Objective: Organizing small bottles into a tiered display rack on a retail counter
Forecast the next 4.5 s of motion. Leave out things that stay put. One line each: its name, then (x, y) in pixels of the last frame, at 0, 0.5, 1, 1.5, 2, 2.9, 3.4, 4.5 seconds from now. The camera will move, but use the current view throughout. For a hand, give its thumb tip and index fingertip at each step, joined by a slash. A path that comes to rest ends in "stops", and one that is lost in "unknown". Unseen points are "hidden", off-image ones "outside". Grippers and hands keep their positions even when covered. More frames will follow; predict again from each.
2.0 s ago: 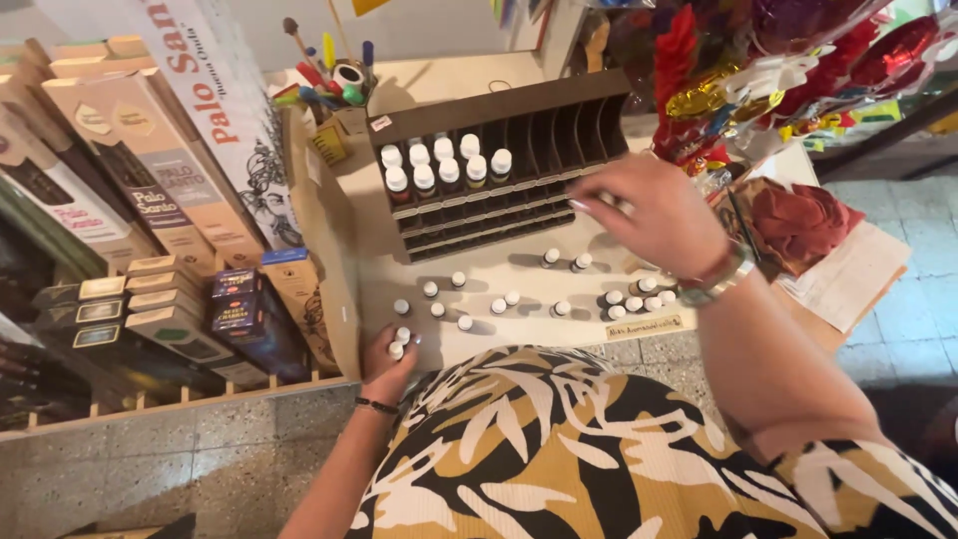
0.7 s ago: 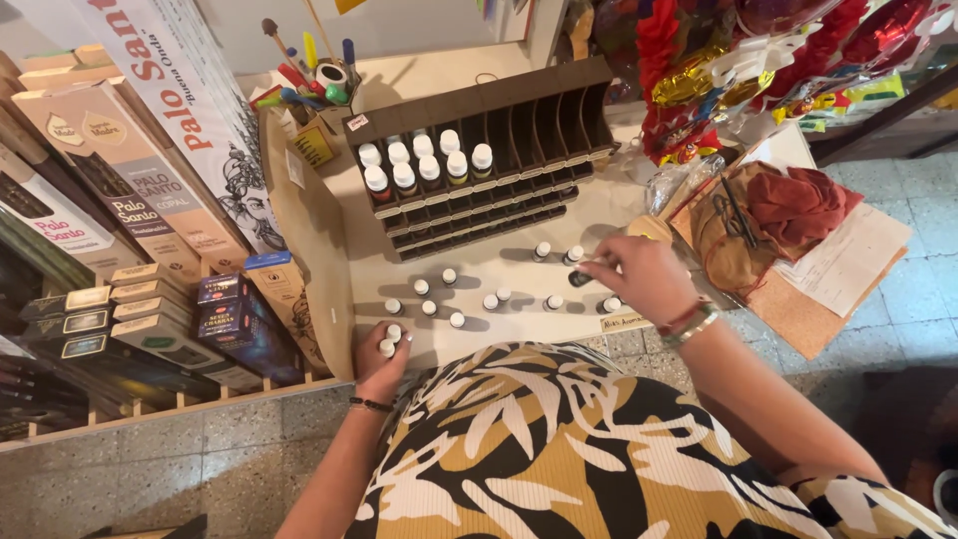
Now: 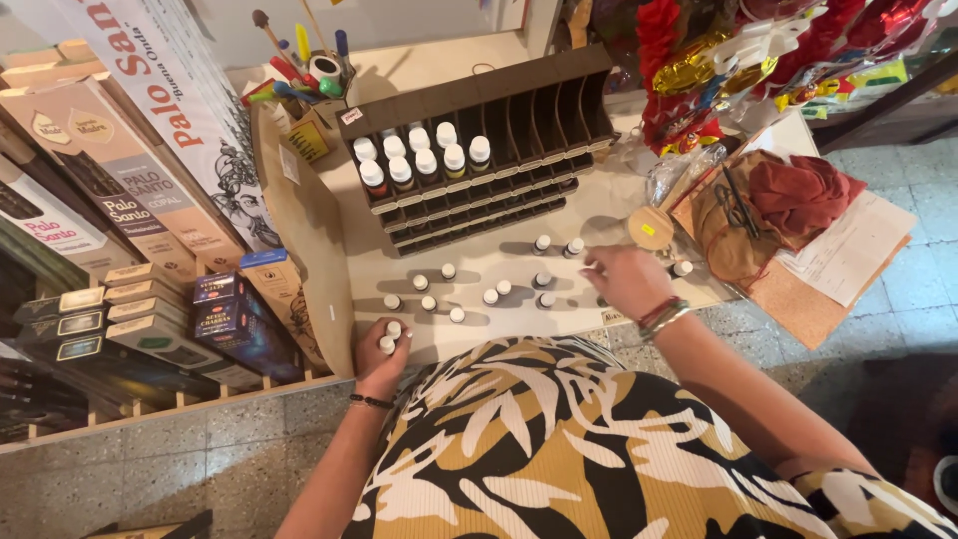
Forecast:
pair of small white-capped bottles with olive labels: (391, 337) (390, 336) (389, 336) (388, 338) (390, 338) (437, 331) (473, 343) (539, 373)
small white-capped bottle with green label: hidden (600, 293) (594, 293) (587, 294) (582, 296) (503, 342) (510, 347) (569, 351)
left hand: (409, 332)/(404, 328) (407, 332)/(404, 328) (408, 331)/(403, 327) (406, 333)/(403, 330) (407, 332)/(403, 330) (482, 333)/(480, 319) (506, 346)/(513, 333) (574, 367)/(542, 336)
right hand: (585, 277)/(586, 267) (605, 299)/(610, 287) (588, 289)/(607, 276) (602, 281)/(595, 273) (593, 281)/(583, 273) (510, 328)/(497, 311) (547, 316)/(539, 295) (580, 372)/(560, 349)

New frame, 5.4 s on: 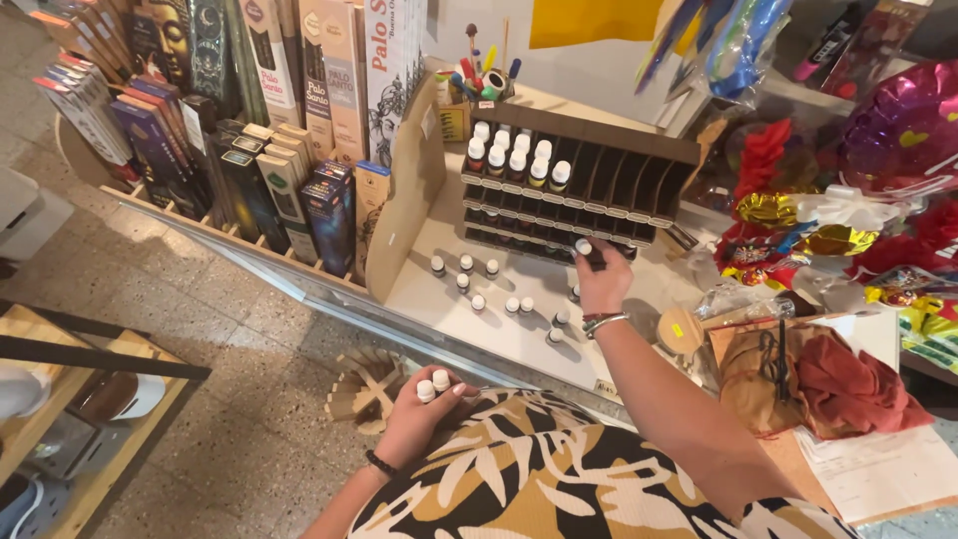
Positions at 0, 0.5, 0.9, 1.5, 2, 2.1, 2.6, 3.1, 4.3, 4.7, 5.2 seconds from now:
pair of small white-capped bottles with olive labels: (434, 386) (440, 384) (452, 381) (453, 378) (501, 318) (505, 312) (521, 300) (507, 299) stops
small white-capped bottle with green label: (590, 255) (585, 247) (578, 244) (580, 247) (581, 254) (581, 265) (547, 287) (529, 291) stops
left hand: (461, 385)/(452, 386) (467, 386)/(459, 384) (479, 385)/(475, 384) (493, 384)/(487, 381) (524, 329)/(524, 316) (528, 320)/(527, 313) (542, 312)/(540, 280) (527, 306)/(525, 285) stops
right hand: (578, 253)/(592, 247) (581, 250)/(590, 241) (577, 247)/(586, 241) (567, 246)/(585, 245) (568, 255)/(583, 244) (568, 266)/(574, 248) (540, 296)/(550, 291) (540, 275)/(571, 256) (539, 269)/(568, 239) (538, 269)/(567, 247) (543, 269)/(573, 249)

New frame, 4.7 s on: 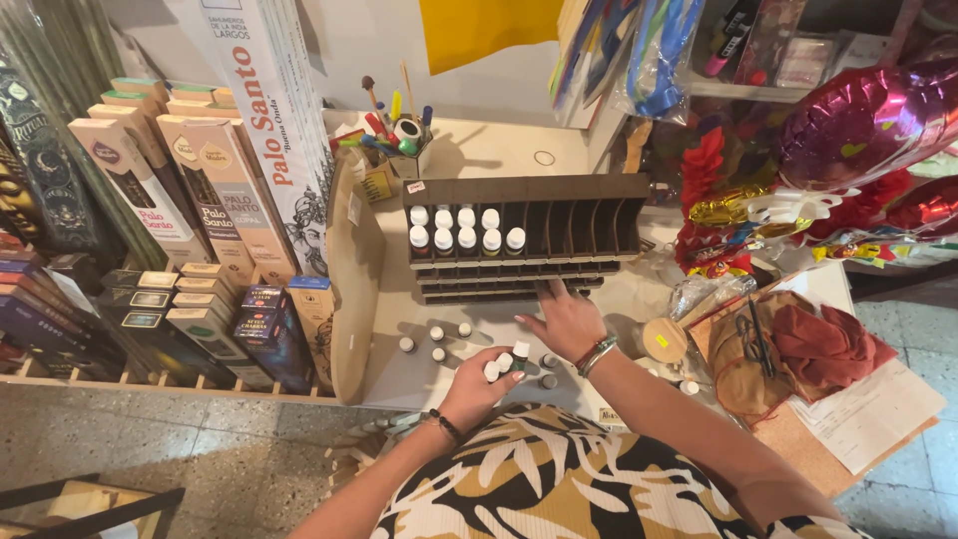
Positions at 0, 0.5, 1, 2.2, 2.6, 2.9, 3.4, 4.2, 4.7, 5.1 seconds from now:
pair of small white-capped bottles with olive labels: (498, 367) (500, 366) (499, 355) (495, 354) (495, 370) (482, 382) (502, 415) (510, 452) (511, 456) (500, 460)
small white-capped bottle with lavender label: hidden hidden hidden hidden hidden hidden hidden (659, 414) (626, 434) (542, 455)
left hand: (523, 369)/(515, 346) (524, 370)/(517, 345) (521, 361)/(513, 335) (507, 342)/(526, 330) (515, 359)/(518, 362) (498, 368)/(499, 376) (511, 393)/(513, 404) (532, 436)/(532, 442) (548, 460)/(541, 461) (543, 471)/(529, 458)
right hand: (518, 320)/(540, 286) (522, 315)/(545, 285) (539, 326)/(535, 304) (538, 282)/(540, 298) (555, 299)/(569, 282) (673, 325)/(676, 303) (678, 392)/(681, 377) (671, 401)/(653, 390) (642, 416)/(624, 407) (542, 450)/(530, 423)

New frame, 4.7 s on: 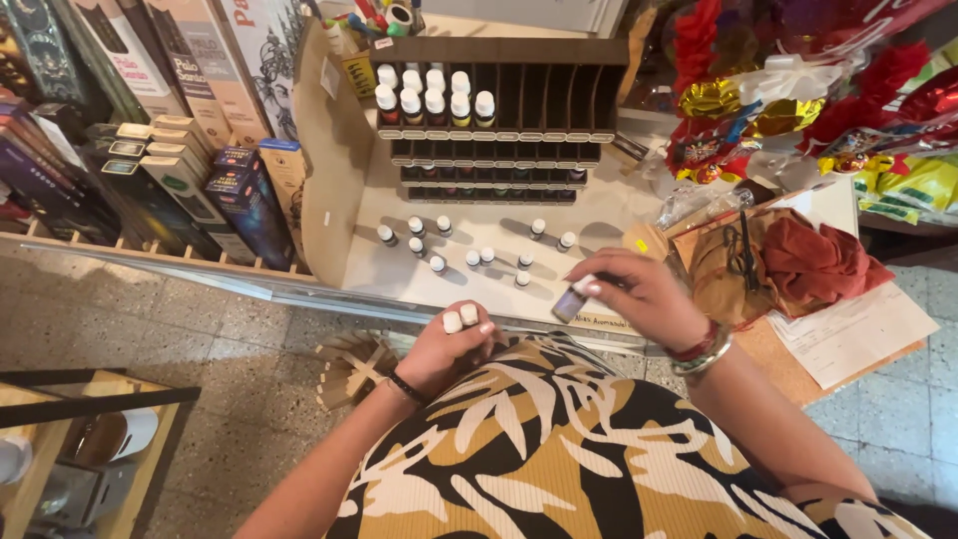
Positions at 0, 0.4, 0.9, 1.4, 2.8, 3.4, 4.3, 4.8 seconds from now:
pair of small white-capped bottles with olive labels: (461, 320) (453, 328) (424, 342) (398, 350) (378, 296) (333, 299) (339, 290) (341, 292)
small white-capped bottle with lavender label: (572, 301) (490, 321) (468, 336) (500, 266) (532, 235) (490, 250) (481, 254) (482, 260)
left hand: (496, 326)/(491, 329) (493, 339)/(482, 330) (466, 348)/(453, 346) (427, 341)/(425, 346) (400, 282)/(403, 287) (352, 284)/(356, 288) (365, 287)/(364, 282) (367, 292)/(365, 282)
right hand: (589, 284)/(572, 275) (490, 314)/(483, 292) (474, 326)/(475, 314) (518, 267)/(521, 261) (546, 243)/(553, 241) (501, 256)/(511, 251) (492, 264)/(502, 258) (490, 270)/(503, 264)

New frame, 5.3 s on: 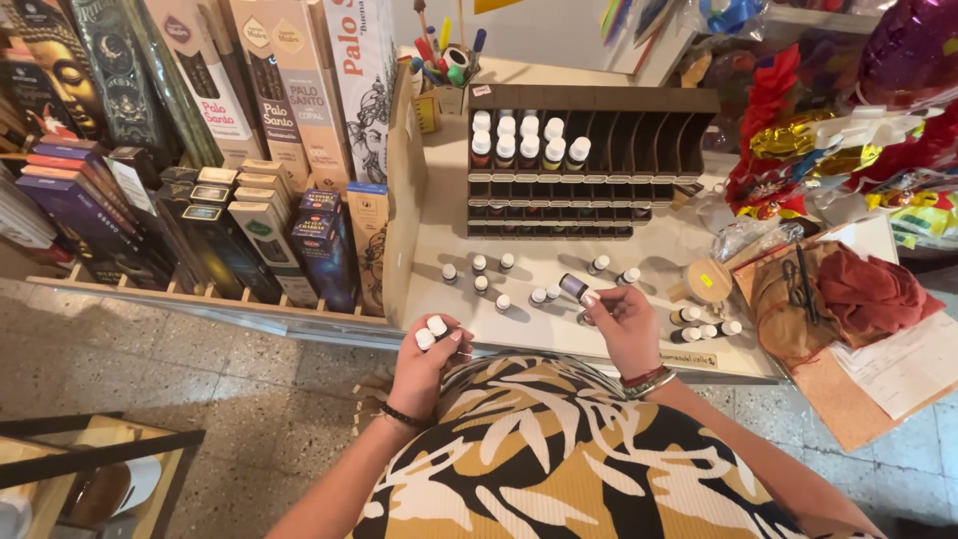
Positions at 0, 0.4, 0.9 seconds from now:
pair of small white-capped bottles with olive labels: (433, 334) (418, 338) (406, 341)
small white-capped bottle with lavender label: (578, 289) (574, 257) (509, 248)
left hand: (459, 333)/(455, 324) (444, 338)/(442, 329) (433, 339)/(429, 330)
right hand: (588, 302)/(597, 296) (587, 271)/(598, 265) (522, 266)/(532, 251)

